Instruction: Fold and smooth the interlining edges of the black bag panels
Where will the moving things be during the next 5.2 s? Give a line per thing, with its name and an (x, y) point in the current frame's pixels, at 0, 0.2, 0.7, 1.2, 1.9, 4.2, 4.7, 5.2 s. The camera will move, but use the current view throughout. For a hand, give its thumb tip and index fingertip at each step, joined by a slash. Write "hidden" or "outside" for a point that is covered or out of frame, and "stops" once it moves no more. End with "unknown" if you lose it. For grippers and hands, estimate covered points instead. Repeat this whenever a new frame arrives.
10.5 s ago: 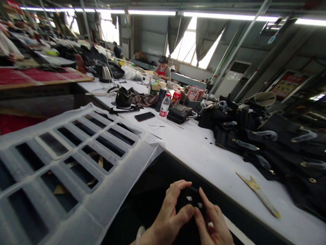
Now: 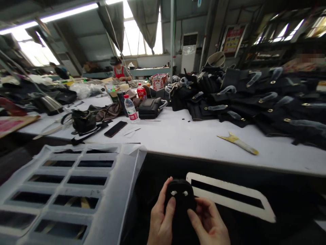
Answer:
black bag panel: (181, 210) (180, 208) (181, 205) (181, 201) (183, 200) (179, 190) (181, 205) (183, 204)
left hand: (172, 195)/(170, 179) (171, 204)/(167, 190) (175, 201)/(169, 189) (170, 191)/(166, 181) (175, 188)/(174, 185) (176, 193)/(176, 184) (176, 194)/(180, 192) (177, 194)/(181, 193)
right hand: (191, 208)/(194, 203) (188, 211)/(191, 204) (191, 205)/(192, 212) (190, 194)/(192, 200) (189, 188)/(192, 200) unknown

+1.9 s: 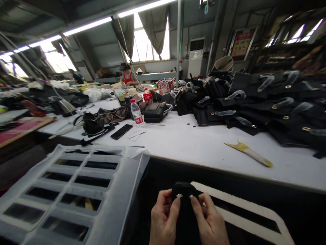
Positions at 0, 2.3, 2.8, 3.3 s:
black bag panel: (185, 212) (181, 201) (182, 219) (184, 218)
left hand: (177, 199)/(176, 195) (177, 205)/(178, 194) (177, 206)/(181, 204) (178, 206)/(182, 205)

